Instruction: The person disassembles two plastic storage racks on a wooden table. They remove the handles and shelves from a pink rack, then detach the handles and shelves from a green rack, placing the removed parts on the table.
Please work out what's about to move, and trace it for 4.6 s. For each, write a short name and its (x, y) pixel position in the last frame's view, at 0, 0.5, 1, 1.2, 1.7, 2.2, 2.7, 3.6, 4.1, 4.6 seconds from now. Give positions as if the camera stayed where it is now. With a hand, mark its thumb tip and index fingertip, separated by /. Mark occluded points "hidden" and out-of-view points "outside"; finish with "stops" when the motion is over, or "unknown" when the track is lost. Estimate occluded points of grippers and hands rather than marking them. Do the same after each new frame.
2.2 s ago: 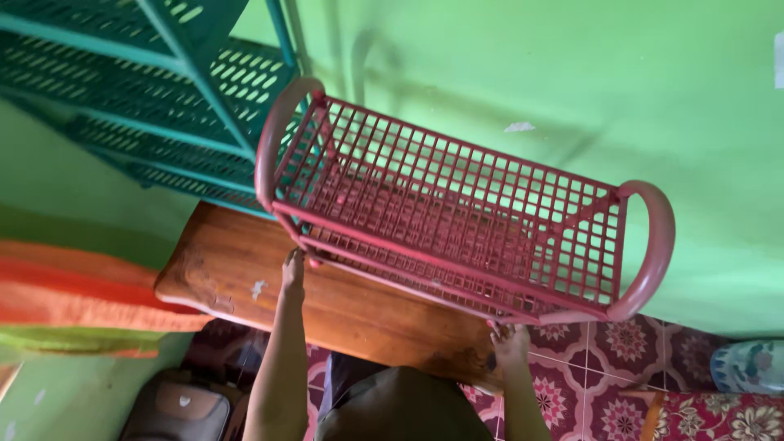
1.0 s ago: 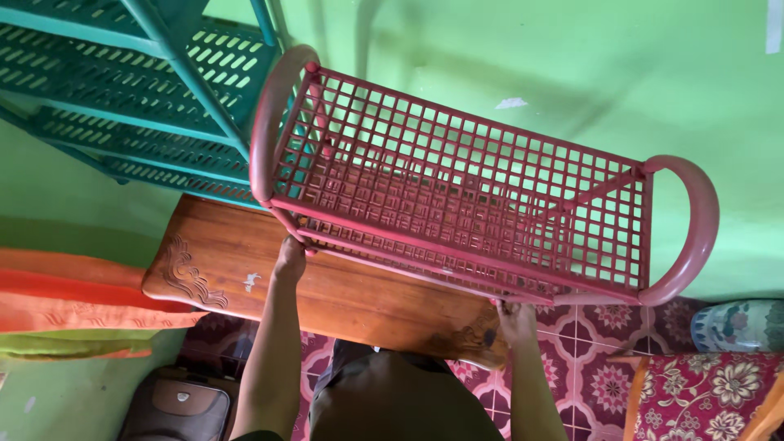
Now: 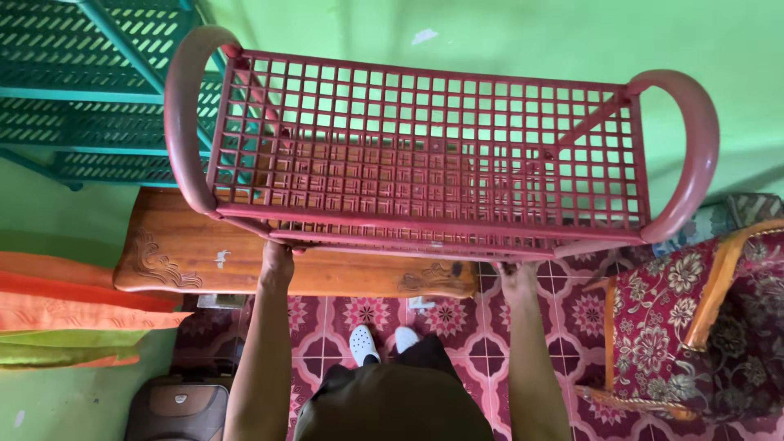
pink plastic rack: (431, 159) (496, 194) (554, 209) (570, 207) (605, 209) (663, 200) (680, 197) (563, 153) (535, 147) (516, 151)
left hand: (277, 219)/(295, 228) (327, 250)/(333, 255) (360, 259)/(369, 265) (367, 252)/(376, 259) (389, 245)/(394, 253) (428, 249)/(433, 251) (450, 249)/(459, 252) (408, 214)/(419, 226) (401, 214)/(407, 217) (401, 212)/(404, 211)
right hand: (529, 244)/(524, 240) (565, 274)/(558, 269) (604, 279)/(596, 282) (617, 279)/(604, 276) (633, 289)/(623, 282) (676, 269)/(663, 275) (675, 271)/(671, 266) (602, 228)/(596, 226) (580, 217)/(577, 211) (564, 216)/(559, 214)

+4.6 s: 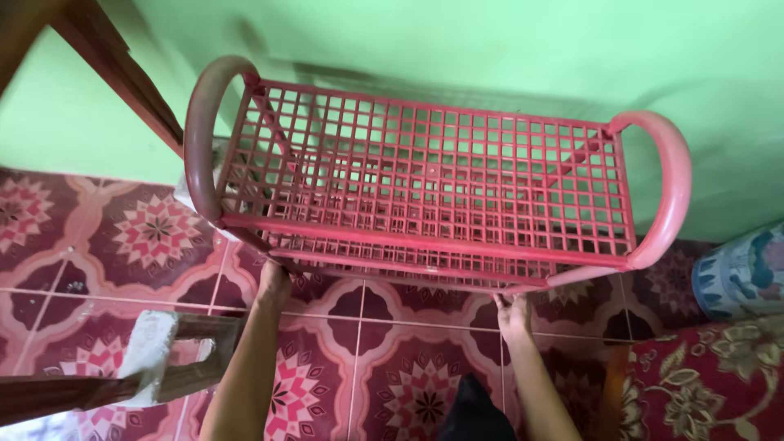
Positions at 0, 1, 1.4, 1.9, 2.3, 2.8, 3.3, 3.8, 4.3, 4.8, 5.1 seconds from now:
pink plastic rack: (426, 181) (426, 185) (435, 192) (466, 245) stops
left hand: (281, 239)/(287, 239) (293, 253)/(301, 252) (312, 257)/(318, 250) (383, 286)/(385, 287) (419, 327)/(418, 329) (316, 419)/(330, 426) outside outside outside outside outside
right hand: (522, 277)/(516, 273) (514, 259)/(508, 257) (514, 271)/(512, 265) (492, 294)/(495, 306) (516, 323)/(510, 320) (476, 364)/(466, 369) (281, 402)/(278, 408) (103, 324)/(112, 326) outside outside outside

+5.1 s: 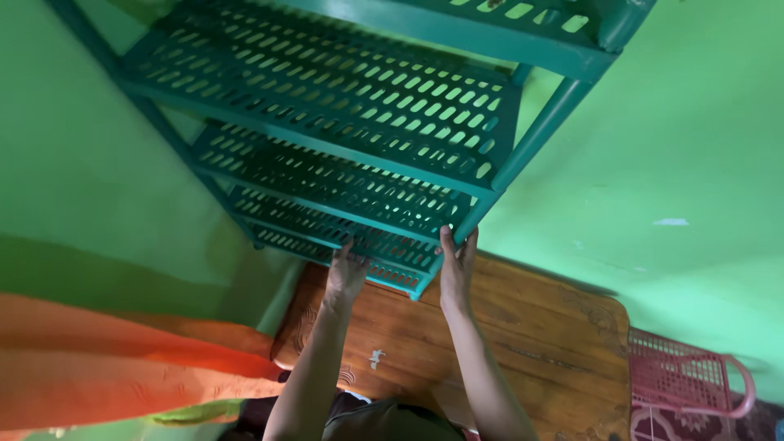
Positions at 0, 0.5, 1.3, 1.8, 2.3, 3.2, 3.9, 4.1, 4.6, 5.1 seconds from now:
green plastic rack: (349, 147) (361, 160) (479, 238) (472, 232) (482, 250) (556, 282) (527, 289) (522, 293) (489, 285) (465, 283)
left hand: (350, 241)/(353, 231) (377, 258)/(372, 251) (453, 320)/(457, 310) (422, 306)/(421, 297) (423, 309)/(415, 293) (432, 293)/(425, 271) (411, 314)/(410, 291) (404, 313)/(403, 296) (378, 317)/(378, 300) (363, 302)/(358, 283)
right hand: (444, 230)/(465, 210) (473, 243)/(491, 225) (606, 320)/(622, 302) (587, 334)/(640, 335) (533, 313)/(551, 281) (560, 339)/(574, 308) (481, 347)/(490, 341) (468, 344)/(474, 341) (439, 335)/(444, 335) (410, 332)/(422, 326)

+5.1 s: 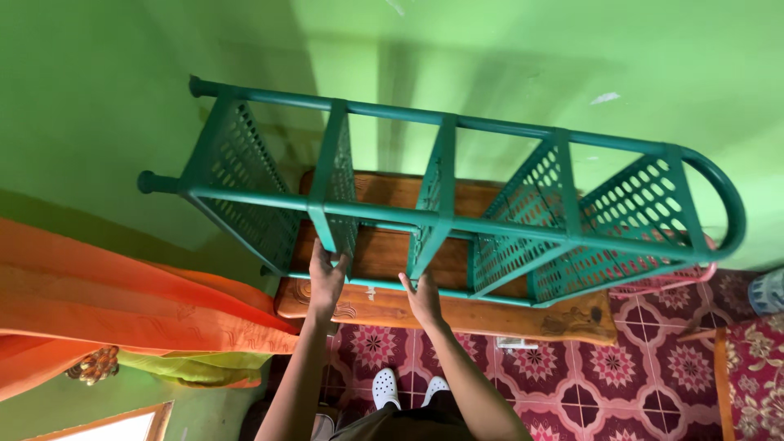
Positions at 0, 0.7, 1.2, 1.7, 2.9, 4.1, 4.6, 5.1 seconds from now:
green plastic rack: (435, 208) (443, 219) (443, 219) (443, 219) (449, 231) (400, 213) (396, 209) (411, 217)
green curved handle: (731, 202) (767, 223) (767, 223) (780, 179) (733, 172) (661, 210) (721, 217) (714, 214)
left hand: (348, 251)/(340, 235) (473, 302)/(467, 294) (619, 296)/(620, 264) (654, 232)/(668, 193) (666, 255)/(634, 223) (607, 184)/(592, 134) (607, 183)/(590, 133) (698, 257)/(694, 212)
right hand: (401, 275)/(411, 268) (503, 315)/(499, 304) (646, 298)/(651, 279) (641, 234)/(663, 206) (641, 246)/(637, 236) (593, 158)/(594, 162) (641, 149)/(646, 166) (638, 157)/(633, 171)

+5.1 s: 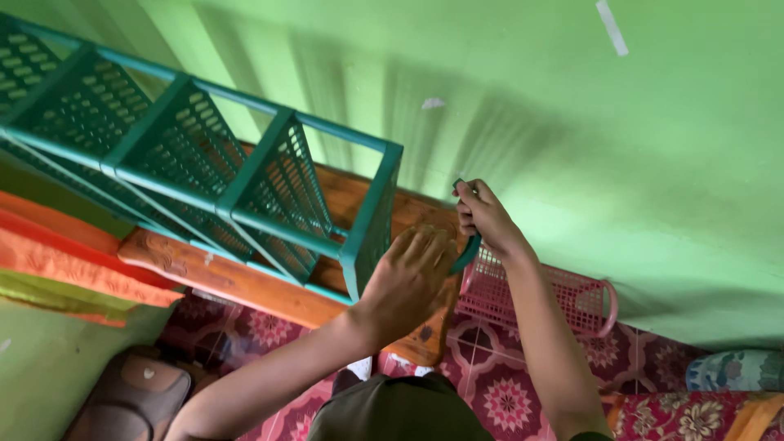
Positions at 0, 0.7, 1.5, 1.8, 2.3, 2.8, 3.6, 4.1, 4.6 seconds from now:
green plastic rack: (184, 172) (184, 172) (184, 172) (184, 172) (184, 172) (184, 172) (193, 203) (212, 209) (228, 234)
green curved handle: (472, 251) (448, 253) (454, 217) (458, 202) (456, 204) (438, 199) stops
green curved handle: (395, 298) (395, 298) (395, 298) (395, 298) (395, 298) (395, 298) (381, 288) (372, 347) (403, 389)
left hand: (447, 290)/(449, 244) (431, 271)/(427, 264) (421, 237)/(417, 227) (426, 224)/(415, 204) (425, 231)/(414, 207) (412, 274)/(407, 290) (289, 258)/(271, 255) (295, 263)/(283, 260) (319, 275)/(310, 269)
right hand: (461, 184)/(459, 197) (475, 269)/(467, 267) (480, 237)/(480, 229) (470, 232)/(478, 222) (474, 225)/(482, 227) (438, 258)/(443, 263) (328, 282)/(372, 236) (357, 283)/(385, 252) (390, 285)/(408, 262)

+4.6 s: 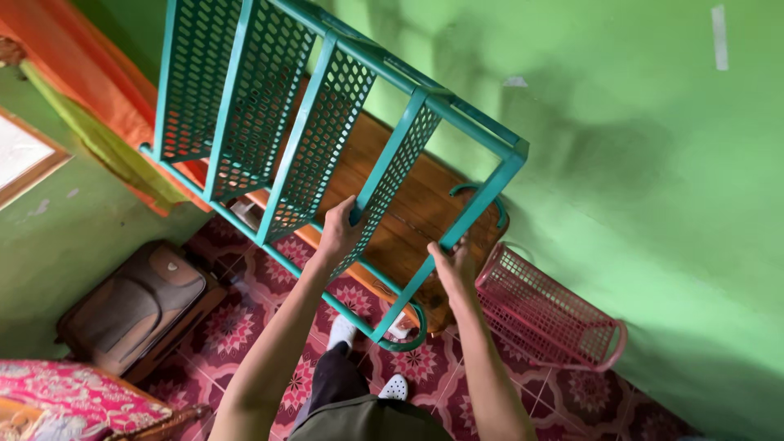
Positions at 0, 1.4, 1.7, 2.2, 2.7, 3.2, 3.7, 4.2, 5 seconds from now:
green plastic rack: (312, 135) (316, 131) (305, 132) (305, 132) (303, 132) (309, 114) (305, 114) (304, 117) (308, 126)
green curved handle: (418, 337) (393, 315) (391, 310) (392, 293) (397, 283) (397, 275) (393, 271) (390, 277) (409, 310)
left hand: (369, 211)/(363, 202) (377, 171)/(368, 163) (375, 197)/(368, 171) (378, 279)/(373, 247) (386, 262)/(381, 251) (384, 265)/(381, 242) (384, 263)/(378, 243) (383, 251)/(386, 248) (383, 280)/(380, 262)
right hand: (431, 243)/(452, 230) (425, 194)/(429, 205) (407, 234)/(415, 232) (379, 288)/(386, 280) (385, 269)/(388, 271) (384, 261)/(392, 259) (381, 263)/(393, 257) (379, 265)/(392, 264) (411, 258)/(416, 278)

